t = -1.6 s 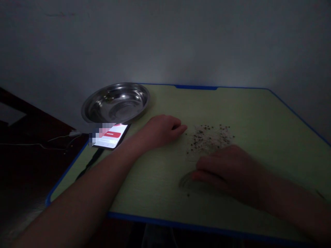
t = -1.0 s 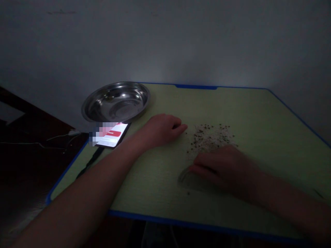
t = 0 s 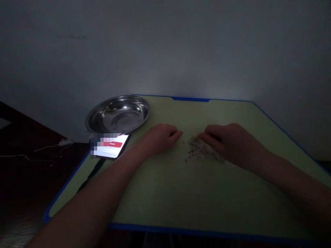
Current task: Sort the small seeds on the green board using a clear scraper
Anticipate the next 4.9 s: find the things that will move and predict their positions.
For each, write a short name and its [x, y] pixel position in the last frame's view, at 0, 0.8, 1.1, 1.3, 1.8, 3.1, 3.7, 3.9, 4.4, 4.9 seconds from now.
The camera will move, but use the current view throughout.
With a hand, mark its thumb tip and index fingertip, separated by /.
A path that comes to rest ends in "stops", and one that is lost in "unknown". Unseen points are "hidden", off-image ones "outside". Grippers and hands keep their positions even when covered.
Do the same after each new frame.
clear plastic scraper: [208, 151] [180, 146] [189, 170] [203, 161] [195, 182] [218, 156] [168, 186] [178, 200] [206, 217] [231, 175]
pile of small mixed seeds: [202, 151] [189, 152] [202, 156] [211, 142] stops
left hand: [183, 134]/[171, 143] [177, 121]/[168, 133] [179, 122]/[166, 132] [179, 124]/[167, 133] [181, 127]/[170, 135] [180, 128]/[169, 136] [178, 122]/[168, 131] [178, 122]/[168, 131] [177, 121]/[168, 130] [176, 122]/[171, 123]
right hand: [200, 136]/[211, 145] [169, 135]/[176, 134] [178, 164]/[187, 158] [195, 154]/[207, 155] [187, 169]/[198, 177] [212, 137]/[218, 142] [153, 185]/[161, 172] [162, 201]/[170, 184] [182, 208]/[191, 195] [219, 158]/[230, 167]

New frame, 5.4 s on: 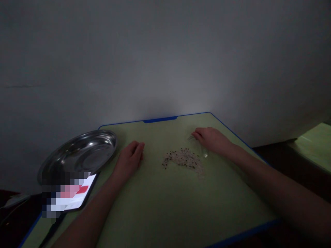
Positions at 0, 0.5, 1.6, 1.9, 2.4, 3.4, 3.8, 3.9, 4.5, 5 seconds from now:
clear plastic scraper: [199, 146] [195, 148] [200, 137] [196, 139] [207, 153] [211, 194] [225, 201] [222, 206] [217, 186] [198, 193]
right hand: [192, 139]/[194, 136] [191, 143]/[191, 136] [198, 134]/[198, 129] [194, 137]/[193, 131] [203, 149]/[202, 142] [197, 180]/[208, 182] [208, 186]/[220, 191] [207, 190]/[218, 194] [203, 171]/[215, 176] [185, 176]/[197, 180]

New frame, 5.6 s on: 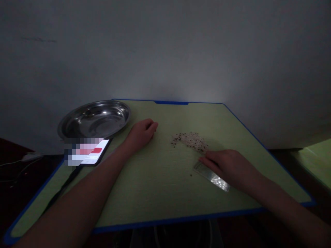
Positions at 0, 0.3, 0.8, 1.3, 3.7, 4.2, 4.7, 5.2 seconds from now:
clear plastic scraper: [212, 177] [207, 178] [199, 202] [204, 195] [196, 137] [186, 138] [178, 139] [180, 157]
pile of small mixed seeds: [190, 141] [190, 141] [190, 141] [190, 141] [190, 141] [187, 143] [184, 144] [181, 154]
right hand: [201, 160]/[208, 166] [195, 162]/[205, 168] [183, 188]/[195, 190] [187, 185]/[202, 189] [191, 122]/[197, 132] unknown

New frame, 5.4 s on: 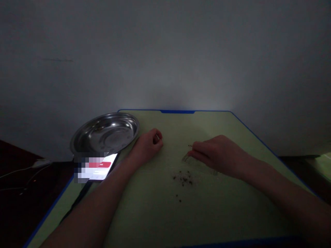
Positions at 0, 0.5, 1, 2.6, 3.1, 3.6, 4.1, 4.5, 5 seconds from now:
clear plastic scraper: [201, 163] [191, 188] [178, 196] [214, 184] [212, 172] [205, 195] [205, 170] [198, 173] [209, 183]
right hand: [189, 153]/[199, 158] [180, 177]/[192, 183] [163, 188]/[173, 182] [203, 169]/[217, 179] [203, 157]/[216, 167] [193, 177]/[205, 186] [195, 156]/[204, 162] [187, 161]/[197, 165] [194, 171]/[208, 178]

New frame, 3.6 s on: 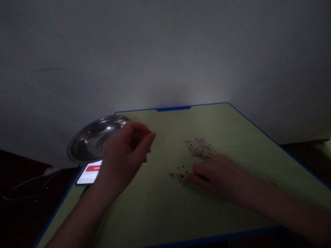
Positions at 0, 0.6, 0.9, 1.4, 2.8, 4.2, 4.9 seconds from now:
clear plastic scraper: [203, 190] [202, 165] [195, 168] [206, 178] [212, 181] [217, 190] [215, 195]
left hand: [150, 138]/[147, 136] [161, 129]/[161, 130] [157, 133]/[155, 132] [159, 139]/[158, 138] stops
right hand: [189, 173]/[202, 181] [191, 152]/[201, 157] [183, 158]/[194, 161] [190, 167]/[205, 173] [194, 172]/[211, 176] [197, 179]/[215, 183] [195, 186]/[213, 190]

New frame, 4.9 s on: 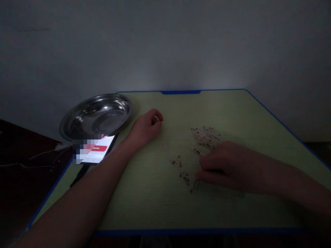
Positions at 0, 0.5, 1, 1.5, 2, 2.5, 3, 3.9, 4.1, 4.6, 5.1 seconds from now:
clear plastic scraper: [218, 189] [217, 183] [206, 191] [207, 224] [219, 182] [212, 188] [214, 207] [205, 224] [210, 201] [208, 196] [204, 221]
right hand: [196, 177]/[216, 183] [197, 171]/[215, 176] [189, 178]/[204, 183] [186, 211]/[203, 211] [196, 167]/[215, 171] [191, 177]/[212, 182] [193, 194]/[208, 198] [186, 208]/[202, 211] [192, 186]/[211, 193] [191, 181]/[207, 188] [185, 208]/[200, 211]

